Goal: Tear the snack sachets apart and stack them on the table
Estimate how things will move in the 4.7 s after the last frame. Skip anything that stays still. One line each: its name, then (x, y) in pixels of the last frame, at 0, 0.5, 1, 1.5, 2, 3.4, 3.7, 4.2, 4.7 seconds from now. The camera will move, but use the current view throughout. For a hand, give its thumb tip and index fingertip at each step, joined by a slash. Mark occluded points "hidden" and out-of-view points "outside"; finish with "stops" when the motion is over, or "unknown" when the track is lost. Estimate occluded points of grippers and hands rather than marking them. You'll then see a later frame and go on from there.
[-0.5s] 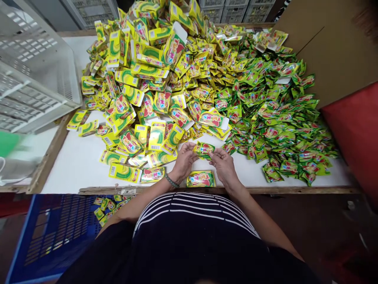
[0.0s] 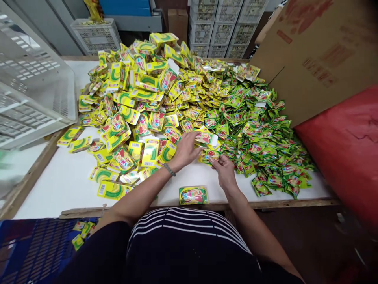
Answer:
yellow-green snack box: (205, 138) (200, 150) (194, 166) (191, 172) (191, 169) (191, 179) (190, 189) (195, 191) (195, 191)
yellow-green snack box: hidden hidden hidden hidden hidden (200, 161) (200, 161) (188, 164) (179, 167)
small yellow sachet: (207, 156) (220, 156) (206, 158) (198, 162) hidden hidden hidden hidden hidden
small green sachet: (212, 157) (225, 157) (209, 159) (200, 164) hidden hidden hidden hidden hidden
left hand: (206, 149)/(203, 136) (199, 152)/(198, 149) (199, 163)/(195, 161) (199, 168)/(196, 162) (193, 164)/(188, 155) (196, 169)/(193, 163) (200, 182)/(196, 172) (193, 163)/(191, 165) (185, 164)/(181, 163)
right hand: (209, 158)/(211, 157) (222, 158)/(224, 156) (207, 158)/(208, 159) (200, 161)/(199, 163) (199, 164)/(198, 159) (198, 175)/(193, 167) (201, 174)/(195, 166) (193, 171)/(192, 161) (190, 150)/(185, 147)

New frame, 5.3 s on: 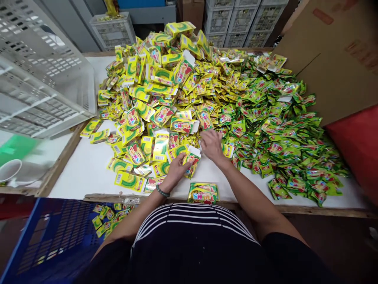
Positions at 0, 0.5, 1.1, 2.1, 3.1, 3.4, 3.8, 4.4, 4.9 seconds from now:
yellow-green snack box: (191, 162) (197, 164) (207, 170) (207, 166) (205, 168) (207, 168) (208, 167) (208, 166) (206, 164)
small yellow sachet: hidden (212, 155) (223, 167) (215, 159) hidden hidden hidden hidden hidden
left hand: (195, 160)/(192, 157) (205, 162)/(201, 156) (216, 170)/(213, 164) (214, 164)/(210, 160) (214, 166)/(209, 160) (217, 168)/(215, 159) (217, 166)/(214, 156) (215, 161)/(210, 153) (209, 158)/(204, 147)
right hand: (201, 139)/(197, 136) (216, 153)/(218, 156) (221, 168)/(224, 172) (213, 158)/(214, 159) (219, 162)/(227, 168) (216, 164)/(230, 171) (219, 156)/(221, 159) (213, 157)/(210, 162) (210, 158)/(210, 152)

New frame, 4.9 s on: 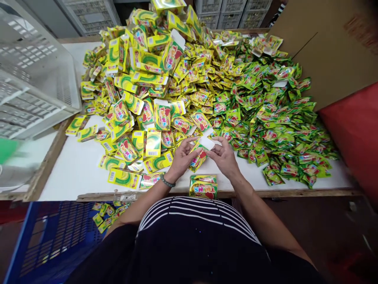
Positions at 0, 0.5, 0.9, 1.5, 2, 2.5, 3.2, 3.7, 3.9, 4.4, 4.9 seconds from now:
yellow-green snack box: (200, 156) (198, 158) (196, 156) (199, 158) (198, 158) (197, 157) (203, 168) stops
yellow-green snack box: (204, 140) (204, 140) (204, 140) (204, 140) (204, 140) (204, 140) (205, 133) (192, 124) (194, 135) (196, 150) (203, 156)
left hand: (202, 150)/(197, 140) (200, 150)/(199, 143) (198, 148)/(197, 142) (202, 152)/(199, 144) (200, 152)/(202, 146) (198, 148)/(199, 143) (210, 158)/(211, 157) (194, 128)/(191, 124) (193, 135)/(187, 130) (201, 147)/(196, 147) (207, 155)/(203, 149)
right hand: (204, 150)/(203, 144) (201, 152)/(199, 142) (201, 152)/(198, 141) (204, 151)/(203, 146) (206, 153)/(204, 149) (202, 156)/(198, 148) (212, 132)/(210, 127) (211, 133)/(207, 130) (207, 137)/(201, 133) (217, 139)/(210, 138) (219, 142)/(214, 137)

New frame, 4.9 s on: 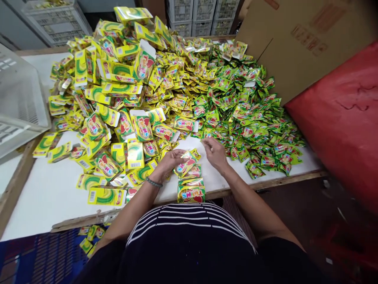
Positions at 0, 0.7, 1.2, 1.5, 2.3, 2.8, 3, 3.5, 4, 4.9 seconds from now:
small green sachet: hidden (203, 146) (200, 150) (198, 154) (196, 154) hidden hidden hidden hidden hidden
left hand: (191, 161)/(188, 155) (188, 156)/(184, 150) (186, 159)/(184, 151) (190, 162)/(191, 156) (194, 163)/(192, 155) (192, 158)/(189, 150) (189, 153)/(186, 145) (186, 154)/(182, 148) (186, 155)/(180, 147) (184, 151)/(182, 145)

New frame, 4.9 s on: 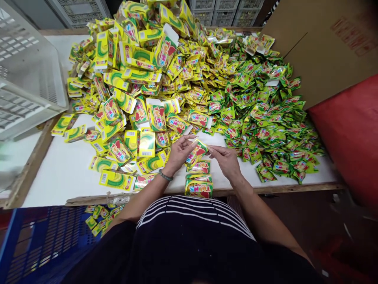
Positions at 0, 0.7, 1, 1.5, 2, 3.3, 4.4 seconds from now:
yellow-green snack box: (197, 152) (196, 156) (195, 154) (198, 165) stops
yellow-green snack box: (199, 119) (199, 119) (199, 119) (199, 119) (195, 133) (194, 148) (197, 147)
left hand: (198, 144)/(196, 138) (200, 149)/(198, 144) (198, 144)/(196, 140) (209, 159)/(209, 151) (188, 138)/(181, 126) (197, 147)/(192, 145) (200, 145)/(195, 142)
right hand: (208, 150)/(204, 147) (208, 153)/(207, 152) (205, 151)/(201, 150) (206, 130)/(205, 126) (200, 145)/(200, 128) (207, 142)/(209, 139) (220, 156)/(228, 156)

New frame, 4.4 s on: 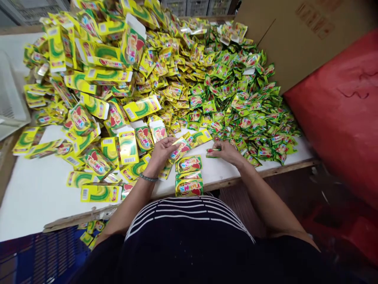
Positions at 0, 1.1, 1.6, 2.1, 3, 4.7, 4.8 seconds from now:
yellow-green snack box: (180, 148) (183, 153) (181, 156) (179, 155) stops
small yellow sachet: (187, 137) (194, 144) hidden hidden hidden hidden hidden
small green sachet: (213, 151) (217, 154) (199, 146) (195, 145) (192, 140) hidden hidden
left hand: (183, 145)/(179, 142) (186, 151)/(183, 146) (187, 152)/(184, 148) (187, 154)/(185, 147) (188, 153)/(187, 144) unknown
right hand: (206, 152)/(214, 150) (214, 154)/(215, 149) (195, 147)/(195, 145) (189, 150)/(194, 145) (190, 144)/(195, 132) (185, 147)/(181, 144) (185, 146)/(182, 143)

